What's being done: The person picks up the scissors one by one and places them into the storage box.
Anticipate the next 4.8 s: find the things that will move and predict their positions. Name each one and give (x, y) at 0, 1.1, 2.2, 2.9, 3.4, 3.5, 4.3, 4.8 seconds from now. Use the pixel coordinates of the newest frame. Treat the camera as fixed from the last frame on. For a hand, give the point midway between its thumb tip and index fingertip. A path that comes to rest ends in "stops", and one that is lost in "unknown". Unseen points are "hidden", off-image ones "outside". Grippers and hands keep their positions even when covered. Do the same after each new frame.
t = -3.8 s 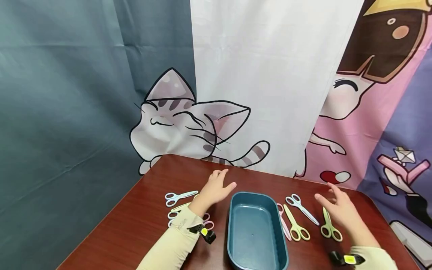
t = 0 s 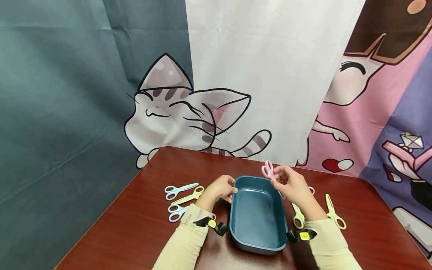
pink scissors: (273, 178) (253, 195) (251, 196) stops
yellow-green scissors: (297, 214) (297, 214) (297, 214) (297, 214) (297, 214) (300, 214) (298, 211) (293, 196)
right hand: (274, 179) (253, 196) (252, 199) (283, 177) (296, 202) (295, 206) (296, 204) (291, 191)

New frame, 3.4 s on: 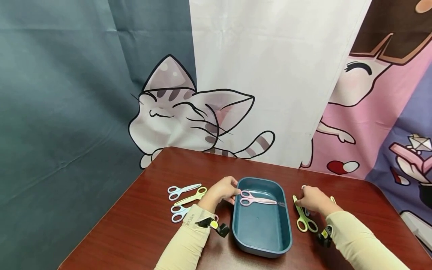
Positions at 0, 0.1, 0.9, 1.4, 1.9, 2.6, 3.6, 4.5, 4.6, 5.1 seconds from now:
yellow-green scissors: (303, 217) (303, 217) (300, 214) (296, 199) (273, 192) (261, 210) stops
right hand: (300, 205) (298, 208) (300, 206) (294, 193) (268, 185) (254, 208) (252, 211) (264, 206) (265, 206) (263, 196)

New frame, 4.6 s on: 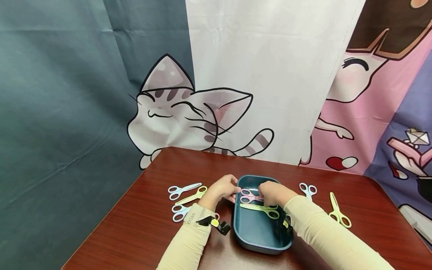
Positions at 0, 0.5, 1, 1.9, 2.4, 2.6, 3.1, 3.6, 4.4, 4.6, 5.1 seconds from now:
light blue scissors: (308, 194) (308, 194) (308, 194) (307, 198) (301, 184) (293, 176) (268, 178) (256, 196) (253, 216) (254, 218) (254, 220)
right hand: (265, 203) (264, 194) (294, 178) (310, 201) (303, 188) (295, 182) (272, 185) (262, 203) (261, 221) (260, 223) (259, 219)

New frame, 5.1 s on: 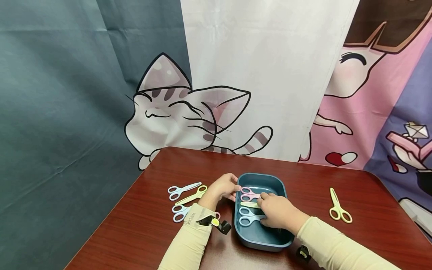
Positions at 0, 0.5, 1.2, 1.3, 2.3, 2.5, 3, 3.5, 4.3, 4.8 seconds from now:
yellow-green scissors: (337, 207) (337, 207) (337, 207) (337, 207) (337, 207) (335, 201) (331, 200) (312, 188) (273, 201) (267, 220)
right hand: (260, 217) (260, 217) (261, 218) (261, 217) (333, 192) (336, 201) (334, 201) (311, 185) (269, 202) (260, 219)

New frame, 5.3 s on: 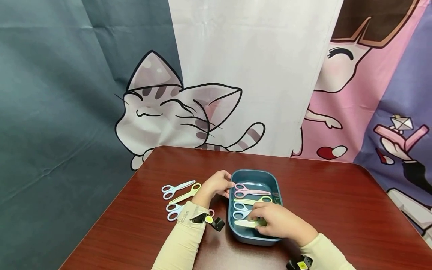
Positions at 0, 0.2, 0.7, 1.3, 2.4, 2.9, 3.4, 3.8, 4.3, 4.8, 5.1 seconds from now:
pink scissors: (211, 212) (211, 212) (211, 212) (211, 212) (211, 212) (211, 212) (211, 212) (211, 212) (211, 212) (203, 216) (204, 214)
left hand: (233, 184) (233, 183) (233, 183) (233, 183) (233, 184) (232, 183) (218, 185) (201, 200) (193, 215) (196, 219) (196, 218)
right hand: (251, 227) (251, 229) (252, 230) (250, 225) (278, 191) stops

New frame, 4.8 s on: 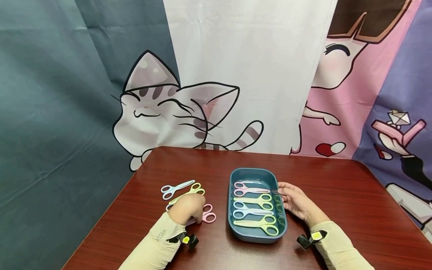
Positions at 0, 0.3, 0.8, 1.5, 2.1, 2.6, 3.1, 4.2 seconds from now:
pink scissors: (202, 215) (203, 213) (205, 202) (231, 183) (262, 179) (262, 185) (259, 188) (258, 189)
left hand: (196, 219) (196, 217) (196, 205) (223, 187) (255, 180) (256, 186) (255, 189) (254, 190)

